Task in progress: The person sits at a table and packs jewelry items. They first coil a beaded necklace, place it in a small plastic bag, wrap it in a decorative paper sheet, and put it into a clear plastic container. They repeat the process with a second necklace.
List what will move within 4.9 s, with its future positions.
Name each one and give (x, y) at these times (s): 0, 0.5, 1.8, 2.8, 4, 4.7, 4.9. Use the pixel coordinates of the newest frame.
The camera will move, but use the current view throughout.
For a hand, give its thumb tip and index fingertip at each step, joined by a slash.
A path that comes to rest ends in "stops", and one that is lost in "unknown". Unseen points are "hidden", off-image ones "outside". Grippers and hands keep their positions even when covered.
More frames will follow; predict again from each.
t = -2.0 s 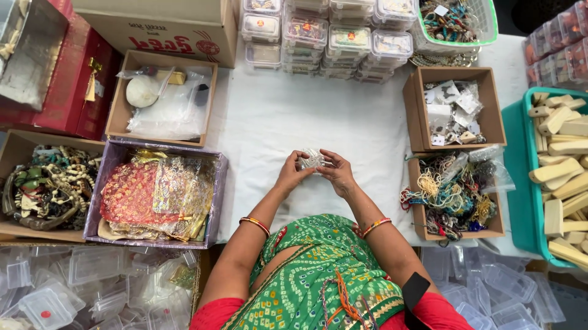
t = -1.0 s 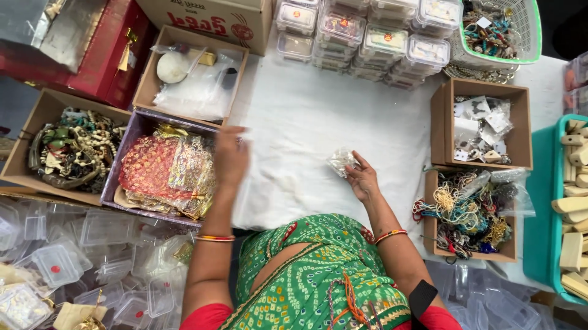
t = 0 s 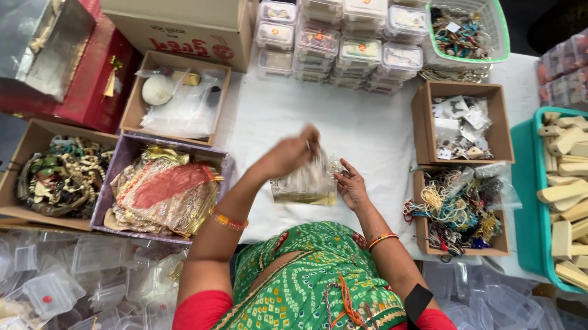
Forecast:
gold and white patterned wrapping pouch: (303, 182) (288, 143) (296, 142) (290, 136) (289, 132) (295, 142) (299, 147)
left hand: (309, 151)/(314, 140) (277, 131)/(294, 112) (310, 175)/(320, 164) (305, 174)/(313, 160) (301, 176)/(304, 162) (282, 169)/(290, 153) (293, 168)/(297, 151)
right hand: (337, 175)/(341, 159) (337, 173)/(342, 157) (323, 167)/(330, 165) (306, 175)/(304, 160) (306, 185)/(303, 173) (305, 180)/(303, 177) (317, 181)/(316, 179)

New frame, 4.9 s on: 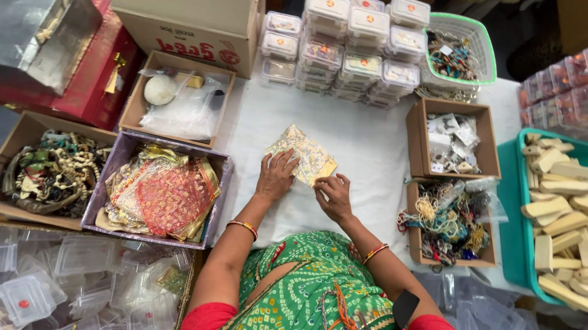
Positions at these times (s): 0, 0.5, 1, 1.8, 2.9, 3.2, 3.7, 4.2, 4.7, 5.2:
gold and white patterned wrapping pouch: (301, 156) (301, 155) (298, 152) (315, 188) (322, 187) (321, 190) (321, 193) (321, 195) (334, 182) (331, 183)
left hand: (292, 176)/(297, 159) (298, 175)/(304, 166) (300, 166)/(301, 162) (282, 173)/(290, 167) (303, 179)/(293, 174) (292, 185)/(293, 184) (294, 195)/(296, 191) (295, 193)/(305, 188) (318, 199)/(332, 188) (318, 206)/(334, 190)
right hand: (315, 190)/(315, 187) (311, 175)/(313, 164) (313, 167)/(310, 153) (345, 171)/(342, 172) (344, 180)/(343, 175) (347, 192)/(345, 188) (342, 199)/(344, 196) (341, 200)/(347, 194) (347, 163)/(346, 158) (337, 178)/(338, 172)

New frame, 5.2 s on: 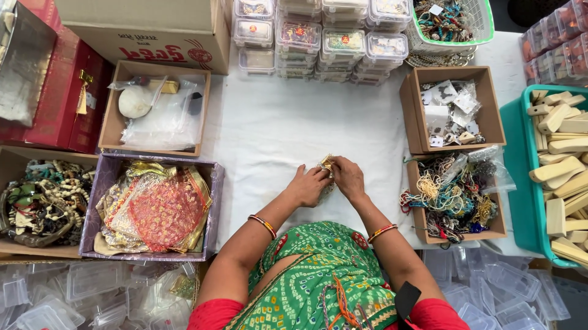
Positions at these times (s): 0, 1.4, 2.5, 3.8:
left hand: (315, 197)/(330, 179) (313, 181)/(321, 170) (318, 181)/(319, 179) (322, 168)/(323, 167)
right hand: (332, 166)/(332, 160) (326, 188)/(322, 179) (328, 187)/(326, 179) (328, 177)/(332, 169)

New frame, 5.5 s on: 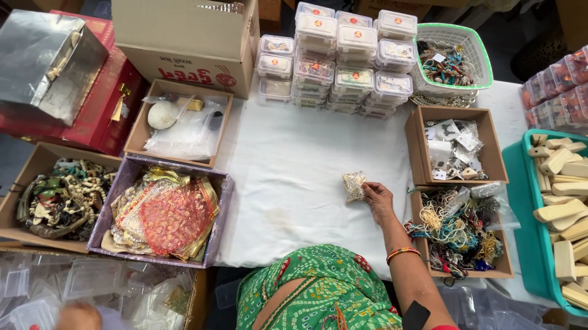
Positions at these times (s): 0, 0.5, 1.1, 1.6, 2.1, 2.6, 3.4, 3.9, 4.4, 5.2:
gold and white patterned wrapping pouch: (354, 186) (356, 185) (316, 173) (309, 185) (310, 182) (312, 178) (312, 190) (311, 186) (311, 185) hidden
clear plastic container with hinged lid: hidden (312, 174) (305, 167) (311, 179) (314, 175) (313, 172) (312, 187) (311, 187) (311, 186) (297, 157)
right hand: (364, 185)/(364, 183) (367, 184)/(368, 182) (324, 175)/(324, 171) (313, 177)/(311, 175) (317, 183)/(314, 178) (321, 190)/(315, 180) (312, 192)/(309, 148) (314, 204)/(311, 189) (324, 198)/(317, 189) (305, 167)/(299, 149)

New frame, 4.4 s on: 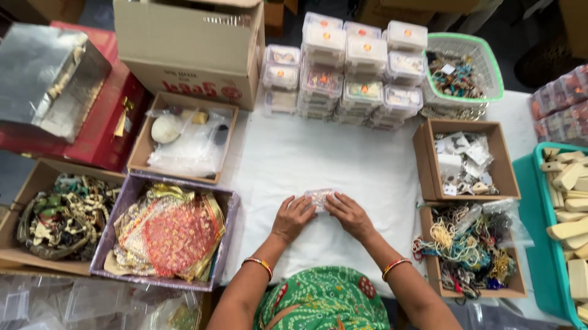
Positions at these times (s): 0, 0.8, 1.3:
clear plastic container with hinged lid: (320, 201) (305, 170) (283, 95)
left hand: (314, 216)/(313, 206) (314, 210)/(310, 194) (317, 211)/(312, 196)
right hand: (333, 213)/(326, 203) (313, 181)/(307, 163) (292, 105)/(286, 97)

